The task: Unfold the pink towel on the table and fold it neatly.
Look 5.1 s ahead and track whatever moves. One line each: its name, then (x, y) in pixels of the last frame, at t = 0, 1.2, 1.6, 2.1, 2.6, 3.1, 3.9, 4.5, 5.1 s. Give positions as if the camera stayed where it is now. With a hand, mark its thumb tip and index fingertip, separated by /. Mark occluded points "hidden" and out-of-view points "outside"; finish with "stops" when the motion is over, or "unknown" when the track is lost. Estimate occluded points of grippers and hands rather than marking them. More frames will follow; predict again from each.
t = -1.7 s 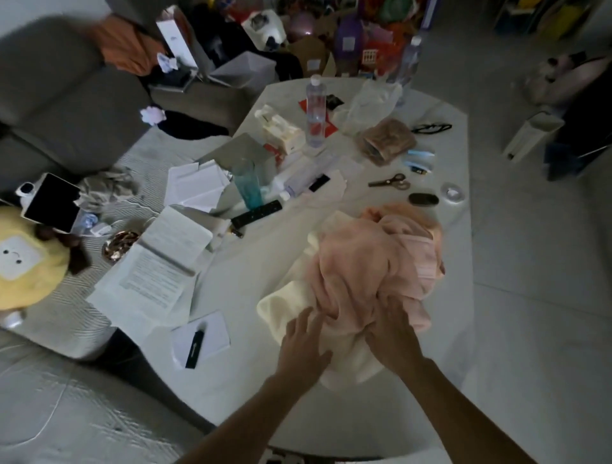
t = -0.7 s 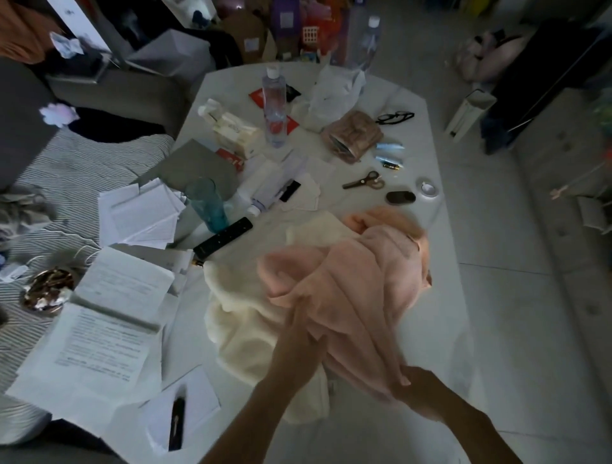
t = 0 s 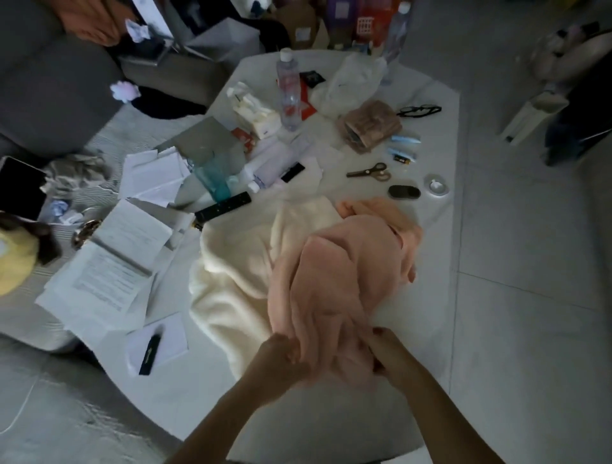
pink towel: (333, 287) (356, 365) (335, 379) (316, 372) (300, 369) (357, 385) (353, 379) (359, 379) (353, 374)
left hand: (310, 366)/(304, 368) (286, 339)/(286, 350) (312, 357)/(301, 334) (215, 365)/(221, 361) (230, 346)/(218, 355) (270, 352)/(277, 355) (269, 333)/(254, 333) (270, 329)/(280, 318) (280, 316)/(276, 314)
right hand: (352, 326)/(357, 340) (402, 355)/(400, 354) (394, 341)/(398, 345) (400, 307)/(403, 309) (353, 321)/(352, 310) (426, 321)/(424, 323) (413, 319)/(421, 313) (417, 316)/(416, 306) (396, 305)/(408, 297)

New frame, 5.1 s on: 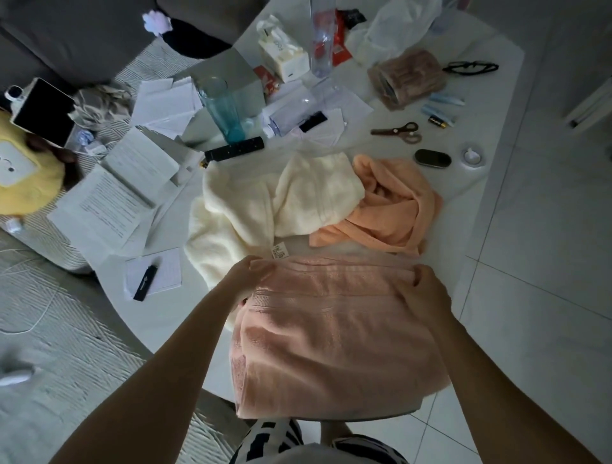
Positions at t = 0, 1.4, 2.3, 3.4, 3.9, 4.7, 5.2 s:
pink towel: (337, 335) (337, 334) (351, 350) (346, 284) (331, 375) (336, 352) (334, 349)
left hand: (273, 265)/(269, 264) (251, 386)/(244, 417) (153, 296)/(165, 284) outside (229, 455)/(234, 452) (261, 336)/(246, 303) (242, 314)/(238, 317)
right hand: (396, 275)/(412, 270) (426, 387)/(423, 391) (559, 302)/(568, 294) outside (462, 459)/(453, 449) (408, 328)/(412, 321) (426, 319)/(427, 324)

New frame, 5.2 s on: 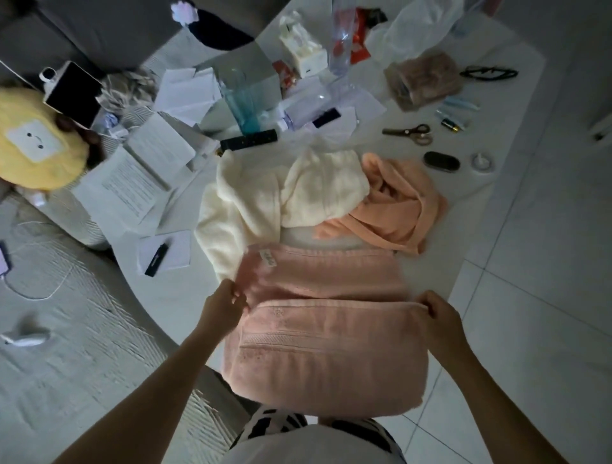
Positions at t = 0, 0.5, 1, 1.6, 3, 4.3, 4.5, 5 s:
pink towel: (328, 335) (320, 323) (320, 325) (318, 321) (336, 335) (345, 345) stops
left hand: (244, 295)/(240, 298) (235, 257)/(239, 256) (255, 260)/(252, 251) (246, 235)/(246, 236) (197, 302)/(203, 299) (268, 317)/(254, 305) (255, 313)/(246, 308) (262, 311)/(249, 315)
right hand: (418, 313)/(419, 318) (415, 275)/(409, 280) (392, 279)/(400, 277) (385, 261)/(398, 254) (516, 322)/(527, 332) (431, 321)/(434, 321) (438, 326)/(439, 337) (423, 331)/(435, 340)

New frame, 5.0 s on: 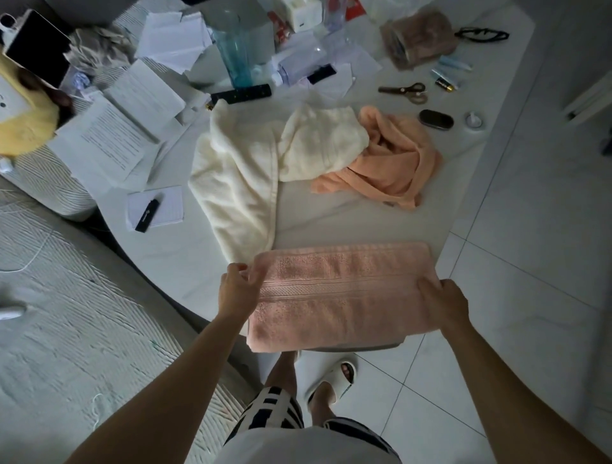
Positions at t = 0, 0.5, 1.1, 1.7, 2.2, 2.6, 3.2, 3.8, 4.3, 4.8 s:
pink towel: (344, 297) (337, 272) (333, 271) (342, 275) (350, 292) (361, 311) (372, 332) (371, 279) (367, 271) (362, 256)
left hand: (263, 262)/(248, 269) (290, 266)/(276, 237) (305, 302)/(283, 265) (286, 264)/(280, 249) (303, 305)/(284, 305) (325, 341)/(319, 342) (307, 379)/(321, 359) (335, 252)/(334, 232) (337, 242)/(336, 236) (334, 206)/(338, 203)
right hand: (420, 279)/(430, 288) (341, 259)/(357, 226) (349, 263)/(351, 231) (416, 268)/(424, 280) (376, 300)/(374, 305) (386, 362)/(379, 383) (412, 400)/(400, 385) (407, 261)/(408, 265) (403, 255)/(404, 248) (401, 243)/(426, 227)

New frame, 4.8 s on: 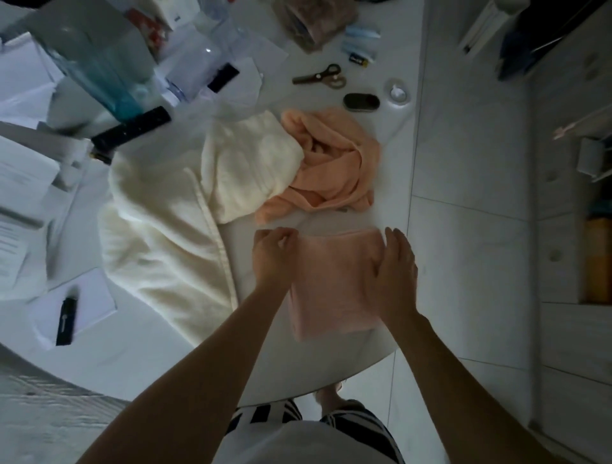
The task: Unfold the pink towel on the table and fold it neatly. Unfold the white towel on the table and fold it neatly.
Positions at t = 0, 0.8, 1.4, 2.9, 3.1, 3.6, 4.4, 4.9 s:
pink towel: (337, 283) (340, 279) (338, 263) (352, 237) stops
cream-white towel: (189, 212) (189, 212) (189, 212) (206, 212) (236, 213) (229, 233) (200, 244) (215, 251)
left hand: (290, 236)/(292, 229) (332, 285)/(317, 249) (285, 269)/(292, 278) (177, 250)/(173, 247) (248, 311)/(252, 287) (209, 288)/(207, 279) (133, 248)/(138, 237) (166, 230)/(163, 237)
right hand: (370, 254)/(389, 230) (348, 262)/(366, 229) (366, 232)/(367, 246) (289, 264)/(289, 245) (250, 262)/(252, 249) (228, 313)/(224, 314) (202, 348)/(202, 336) (223, 267)/(220, 281)

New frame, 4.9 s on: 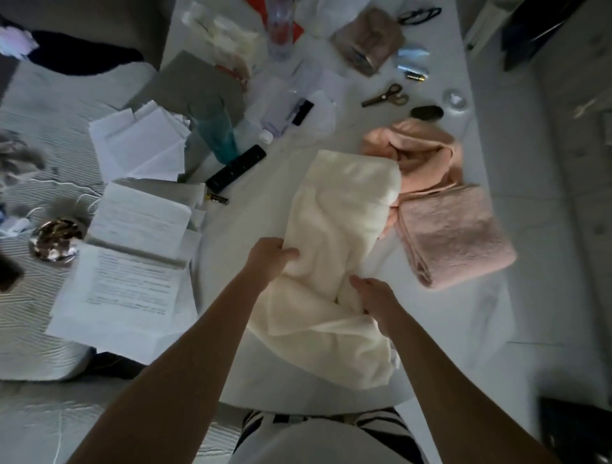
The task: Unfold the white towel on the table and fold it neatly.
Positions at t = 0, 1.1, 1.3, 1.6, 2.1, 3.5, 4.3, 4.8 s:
cream-white towel: (330, 268) (339, 283) (338, 280) (342, 282) (354, 309) (306, 298) (313, 291) (317, 289)
left hand: (297, 254)/(292, 261) (239, 314)/(241, 305) (249, 291)/(250, 290) (260, 336)/(271, 326) (299, 260)/(295, 253) (214, 226)/(203, 206) (219, 219)/(216, 212) (247, 271)/(240, 280)
right hand: (351, 281)/(349, 294) (372, 315)/(378, 312) (357, 283)/(371, 271) (342, 266)/(345, 270) (411, 351)/(421, 341) (362, 277)/(358, 288) (370, 232)/(382, 225) (381, 254)/(380, 252)

